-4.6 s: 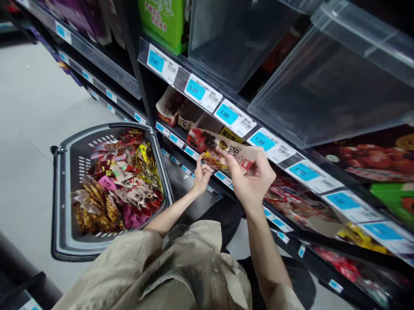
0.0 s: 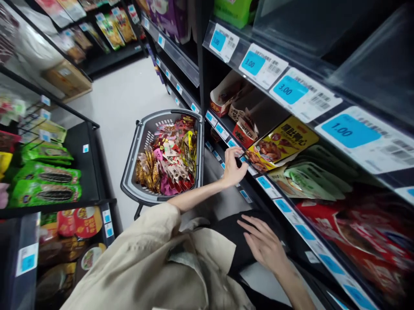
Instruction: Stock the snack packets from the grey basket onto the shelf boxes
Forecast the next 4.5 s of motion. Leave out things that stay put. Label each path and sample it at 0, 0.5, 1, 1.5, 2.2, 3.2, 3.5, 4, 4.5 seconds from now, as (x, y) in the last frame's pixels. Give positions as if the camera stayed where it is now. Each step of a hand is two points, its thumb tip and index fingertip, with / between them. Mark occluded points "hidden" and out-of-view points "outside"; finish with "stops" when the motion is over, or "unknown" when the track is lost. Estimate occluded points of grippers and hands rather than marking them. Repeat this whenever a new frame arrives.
noodle snack packet with purple label: hidden hidden hidden (145, 176) (236, 210) outside (347, 292) outside hidden
left hand: (243, 163)/(241, 155) (242, 158)/(236, 158) (190, 172)/(187, 172) (150, 181)/(152, 177) (210, 208)/(201, 201) (307, 297)/outside (333, 297)/(315, 264) outside unknown
right hand: (247, 232)/(235, 226) (263, 239)/(255, 236) (275, 242)/(268, 235) (270, 240)/(264, 234) (273, 269)/(265, 241) outside outside outside outside

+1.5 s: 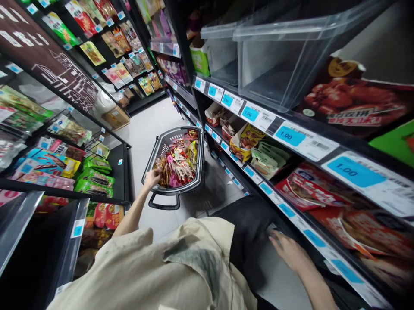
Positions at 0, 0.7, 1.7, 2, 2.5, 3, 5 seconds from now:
noodle snack packet with purple label: (159, 171) (217, 182) (319, 272) (309, 242) (324, 280) outside hidden
left hand: (162, 175)/(164, 173) (196, 176)/(192, 175) (282, 257)/(321, 276) (293, 243)/(287, 227) (319, 267)/(343, 252) outside unknown
right hand: (272, 236)/(269, 234) (254, 237)/(252, 219) (361, 309)/(310, 277) (317, 279)/(293, 269) (328, 294)/(320, 292) outside (382, 297)/(385, 271)

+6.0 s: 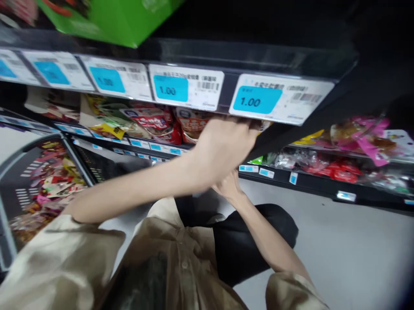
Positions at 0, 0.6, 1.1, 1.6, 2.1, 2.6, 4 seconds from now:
noodle snack packet with purple label: hidden hidden (30, 229) (4, 233) (112, 189) (129, 185) (182, 179)
left hand: (244, 134)/(251, 128) (129, 226)/(133, 222) (53, 223)/(46, 226) outside (119, 164)/(122, 154) (136, 160)/(144, 153) (170, 158)/(170, 159)
right hand: (208, 170)/(204, 163) (197, 175)/(191, 173) (198, 175)/(198, 175) (197, 174)/(196, 174) (198, 172)/(197, 173) (198, 173)/(197, 174) (182, 196)/(171, 189)

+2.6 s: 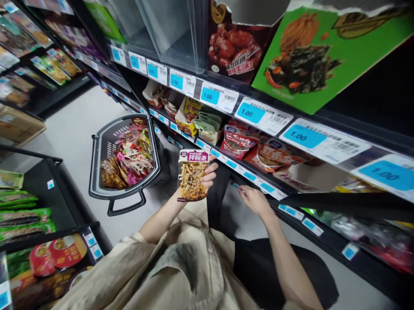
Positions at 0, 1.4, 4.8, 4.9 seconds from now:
noodle snack packet with purple label: (193, 176) (239, 192) hidden hidden
left hand: (206, 160)/(213, 156) (243, 172)/(236, 171) (252, 226)/(255, 231) (219, 219)/(226, 217)
right hand: (240, 190)/(237, 190) (234, 206)/(219, 194) (235, 188)/(232, 184) (236, 187)/(233, 184)

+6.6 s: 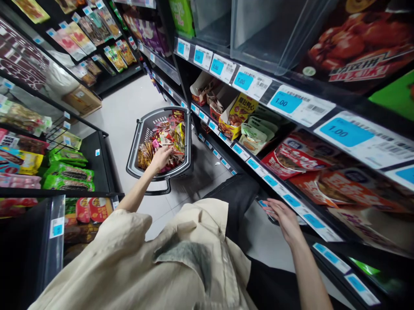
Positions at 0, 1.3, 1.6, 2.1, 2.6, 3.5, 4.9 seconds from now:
white and red snack packet: (169, 152) (260, 215) (264, 216) (264, 215) (234, 189) (260, 201) (267, 207)
left hand: (169, 155)/(173, 155) (255, 218)/(249, 218) (258, 219)/(250, 220) (257, 220)/(250, 220) (243, 199)/(246, 198) (254, 202)/(245, 198) (274, 209)/(263, 196)
right hand: (270, 202)/(267, 200) (265, 216)/(266, 214) (274, 210)/(269, 213) (273, 209)/(269, 214) (286, 219)/(264, 203) (272, 217)/(265, 204) (274, 221)/(270, 217)

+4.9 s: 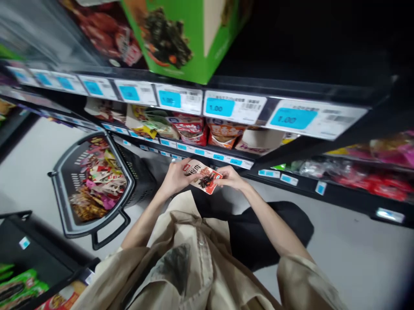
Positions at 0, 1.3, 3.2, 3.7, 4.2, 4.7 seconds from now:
white and red snack packet: (202, 177) (102, 145) hidden hidden hidden hidden
left hand: (203, 175)/(194, 170) (86, 142)/(85, 140) (115, 104)/(121, 104) (65, 163)/(74, 147) (95, 182)/(99, 177) (100, 170)/(95, 174)
right hand: (212, 183)/(212, 181) (209, 177)/(207, 171) stops

